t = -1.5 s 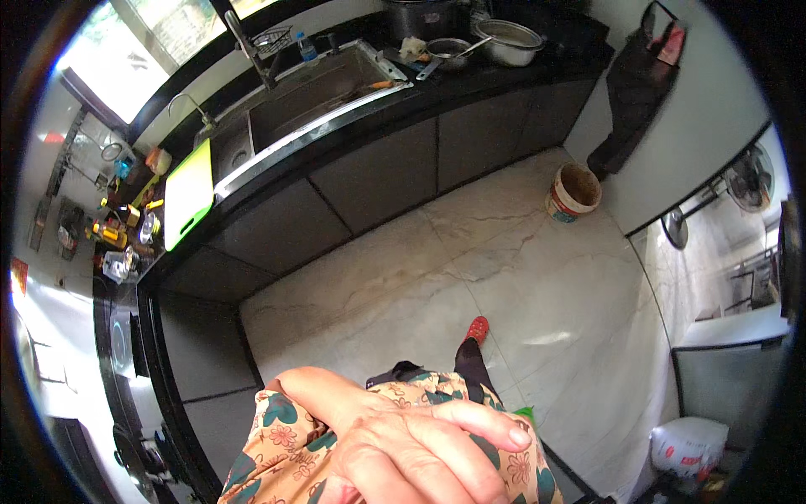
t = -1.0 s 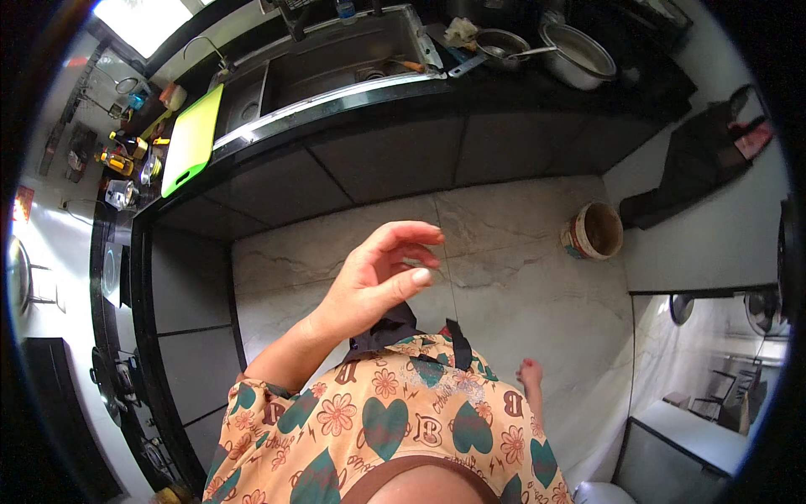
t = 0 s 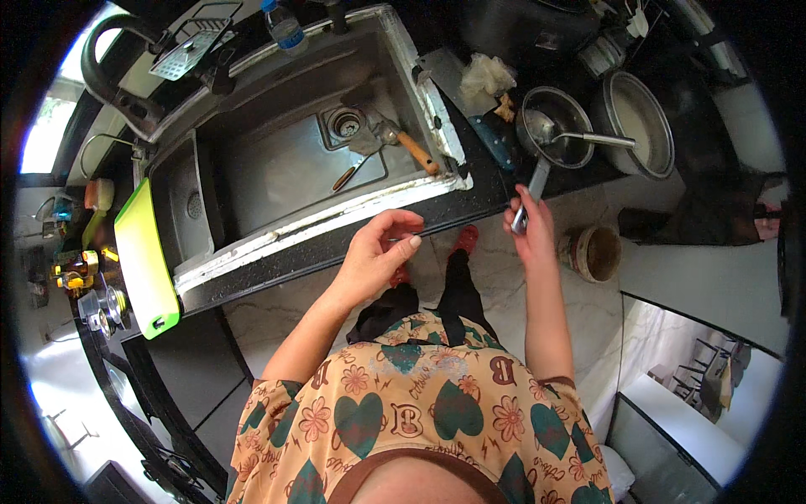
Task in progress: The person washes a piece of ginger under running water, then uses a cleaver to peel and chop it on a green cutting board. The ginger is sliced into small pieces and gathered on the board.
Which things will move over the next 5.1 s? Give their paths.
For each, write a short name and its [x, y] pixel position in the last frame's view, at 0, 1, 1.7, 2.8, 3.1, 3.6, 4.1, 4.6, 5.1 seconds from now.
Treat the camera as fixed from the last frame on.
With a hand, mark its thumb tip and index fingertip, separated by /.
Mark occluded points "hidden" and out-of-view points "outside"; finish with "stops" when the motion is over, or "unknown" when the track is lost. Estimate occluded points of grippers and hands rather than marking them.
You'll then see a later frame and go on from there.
piece of ginger: [505, 112] [522, 114] [391, 187] [158, 319] [188, 239] [211, 224] [208, 234] [220, 230] [220, 222]
dark faucet knob: [219, 78] [219, 78] hidden [241, 107] hidden hidden hidden hidden hidden
left hand: [417, 240]/[418, 222] [508, 133]/[504, 114] [394, 194]/[413, 174] [176, 321]/[181, 306] [208, 239]/[211, 230] [231, 229]/[227, 222] [225, 236]/[223, 223] [231, 230]/[241, 222] [228, 207]/[233, 220]
right hand: [525, 187]/[518, 189] [578, 236]/[567, 237] [524, 289]/[522, 278] [244, 115]/[257, 90] [244, 158]/[250, 144] [235, 213]/[236, 222] [233, 228]/[234, 226] [250, 232]/[250, 227] [230, 175]/[232, 163]

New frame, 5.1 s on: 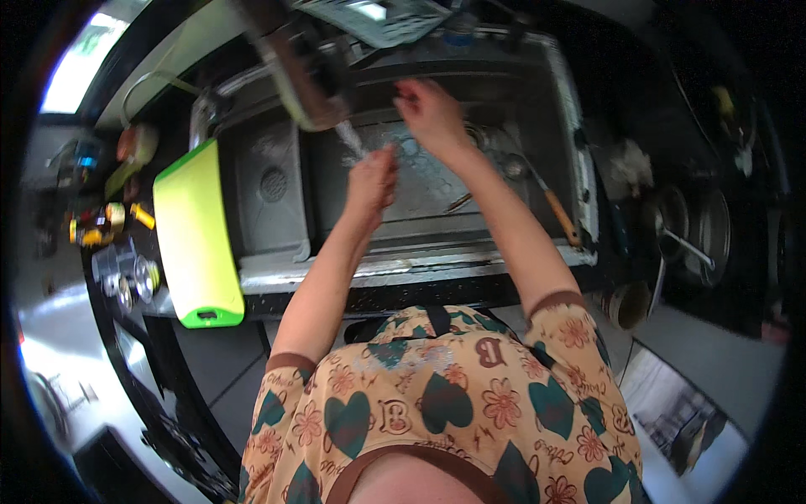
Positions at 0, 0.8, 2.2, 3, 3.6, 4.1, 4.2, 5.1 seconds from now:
piece of ginger: [390, 170] [393, 157] [339, 203] [350, 250] [334, 229] [313, 223] [330, 227] [339, 223]
steel cleaver with blue handle: [607, 170] [607, 170] [376, 239] [367, 186] [354, 316] [365, 272] [356, 301] [353, 311]
left hand: [389, 147]/[391, 166] [390, 142]/[400, 142] [315, 208]/[344, 192] [335, 255]/[349, 232] [319, 241]/[328, 220] [293, 255]/[316, 229] [313, 240]/[332, 218] [323, 231]/[331, 208]
right hand: [399, 101]/[401, 85] [571, 149]/[575, 123] [425, 243]/[386, 224] [409, 205]/[378, 188] [371, 267]/[339, 257] [395, 241]/[361, 224] [380, 260]/[349, 245] [381, 268]/[354, 253]

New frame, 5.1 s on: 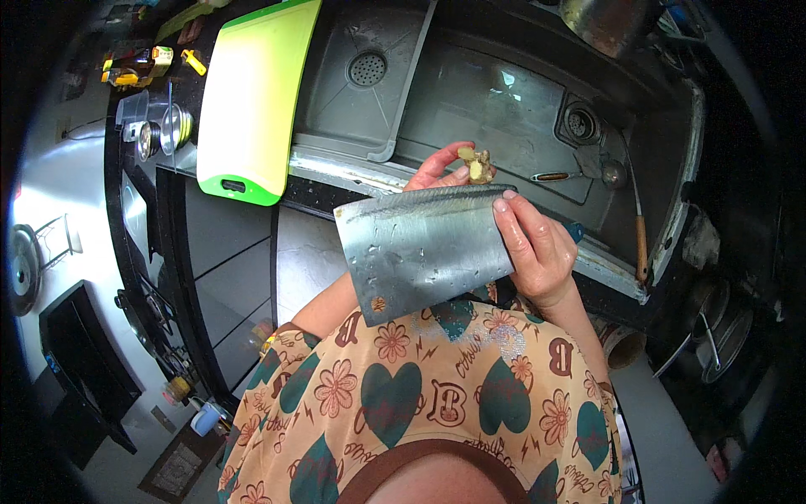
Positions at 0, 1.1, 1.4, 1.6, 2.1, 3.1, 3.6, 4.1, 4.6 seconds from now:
piece of ginger: [477, 165] [485, 173] [481, 173] [481, 190] [479, 172] [487, 172] [492, 172] [500, 181] [494, 176]
steel cleaver with blue handle: [431, 249] [428, 259] [451, 237] [511, 164] [440, 253] [475, 210] [443, 245] [455, 256] [505, 180]
left hand: [461, 165]/[471, 146] [468, 186]/[475, 161] [459, 196]/[467, 176] [472, 192]/[475, 167] [459, 192]/[470, 167] [462, 173]/[467, 157] [453, 183]/[482, 167] [462, 192]/[494, 177] [468, 186]/[475, 161]
right hand: [507, 227]/[499, 203] [509, 236]/[502, 211] [523, 210]/[513, 186] [563, 196]/[550, 167] [515, 217]/[503, 192] [543, 209]/[532, 180] [518, 224]/[511, 198] [524, 233]/[518, 206] [562, 206]/[553, 172]

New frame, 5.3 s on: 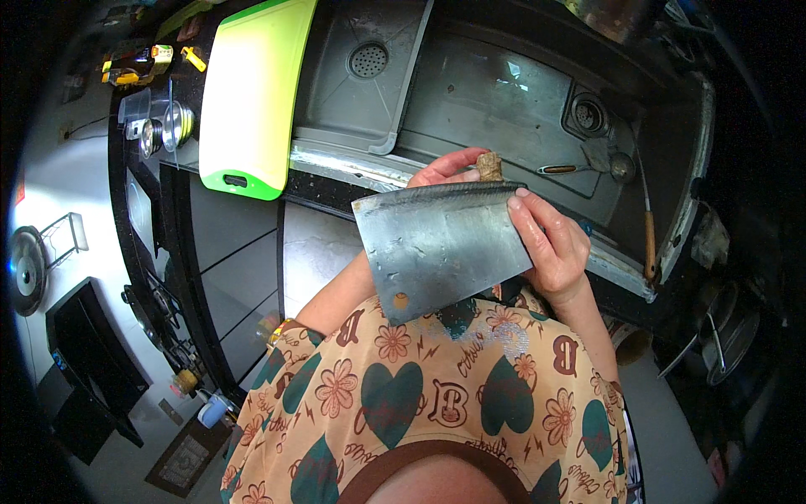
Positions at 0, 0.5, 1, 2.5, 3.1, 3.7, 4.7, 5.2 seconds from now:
piece of ginger: [489, 166] [482, 186] [486, 167] [487, 181] [492, 168] [478, 156] [481, 159] [483, 160]
steel cleaver with blue handle: [443, 246] [504, 156] [439, 258] [521, 151] [444, 248] [448, 231] [512, 158] [443, 234]
left hand: [469, 173]/[488, 155] [453, 170]/[470, 155] [467, 173]/[489, 160] [473, 181]/[476, 155] [469, 179]/[480, 160] [462, 169]/[467, 146] [455, 166]/[464, 148] [464, 171]/[474, 150]
right hand: [520, 226]/[514, 201] [562, 195]/[549, 162] [517, 230]/[510, 203] [570, 182]/[562, 153] [524, 227]/[516, 198] [535, 210]/[524, 184] [572, 192]/[557, 160] [523, 223]/[515, 193]

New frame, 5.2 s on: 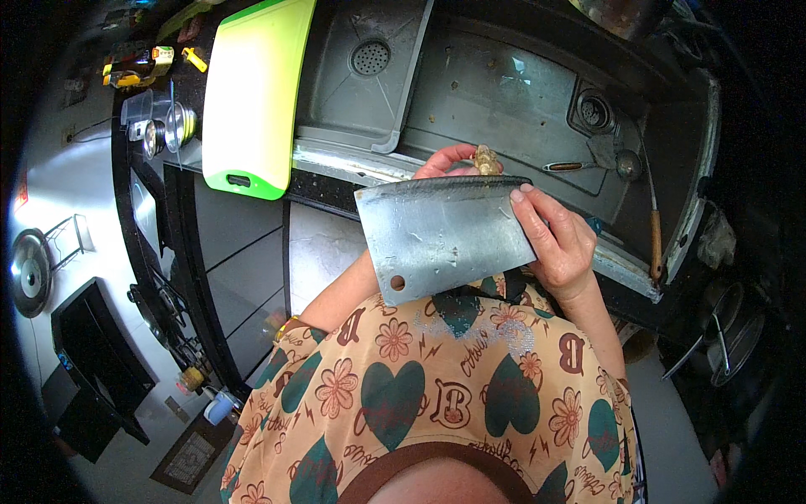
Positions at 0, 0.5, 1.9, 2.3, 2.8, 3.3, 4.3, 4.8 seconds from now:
piece of ginger: [486, 161] [492, 181] [486, 159] [495, 166] [492, 175] [490, 184] hidden hidden
steel cleaver with blue handle: [447, 234] [522, 131] [449, 237] [454, 245] [487, 197] [509, 152] [477, 205] [495, 176]
left hand: [467, 173]/[478, 151] [477, 185]/[485, 159] [460, 164]/[475, 144] [472, 177]/[483, 153] [477, 176]/[477, 148] [482, 190]/[477, 158] [475, 173]/[467, 153] [493, 195]/[476, 168]
right hand: [526, 223]/[518, 195] [572, 186]/[558, 154] [532, 212]/[525, 181] [529, 219]/[523, 188] [567, 202]/[554, 166] [567, 183]/[555, 155] [554, 207]/[544, 175] [559, 191]/[547, 161]

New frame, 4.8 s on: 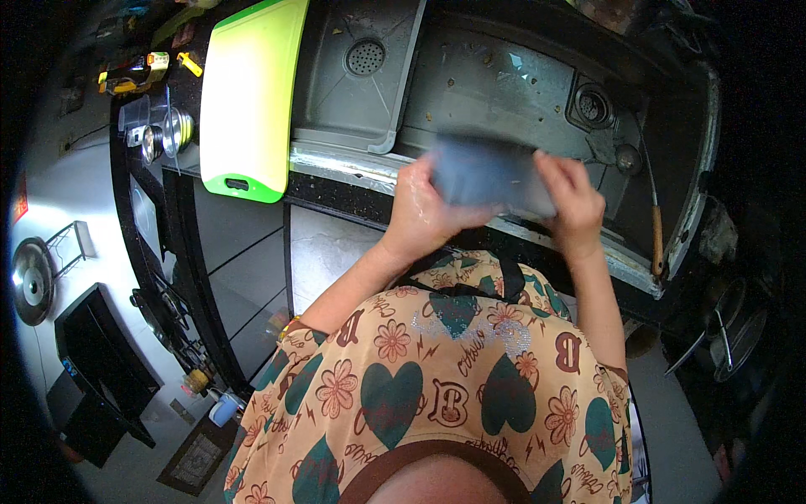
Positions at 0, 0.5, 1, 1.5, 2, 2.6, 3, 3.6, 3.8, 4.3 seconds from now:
piece of ginger: hidden [484, 160] [479, 158] [481, 162] [487, 187] [480, 167] [482, 173] [468, 168] [481, 162] [488, 182]
steel cleaver with blue handle: [491, 176] [455, 223] [475, 221] [457, 234] [527, 121] [444, 248] [441, 248] [546, 144] [476, 230] [461, 267]
left hand: [489, 195]/[472, 169] [473, 173]/[471, 154] [461, 169]/[468, 156] [471, 171]/[468, 147] [494, 201]/[481, 172] [471, 181]/[467, 147] [473, 191]/[472, 157] [477, 187]/[463, 159] [470, 177]/[468, 151] [485, 194]/[477, 159]
right hand: [556, 190]/[543, 161] [529, 212]/[521, 186] [542, 196]/[532, 170] [541, 215]/[532, 186] [578, 185]/[565, 152] [530, 233]/[522, 201] [527, 230]/[518, 200] [594, 198]/[581, 162] [552, 214]/[546, 183] [538, 222]/[529, 194]

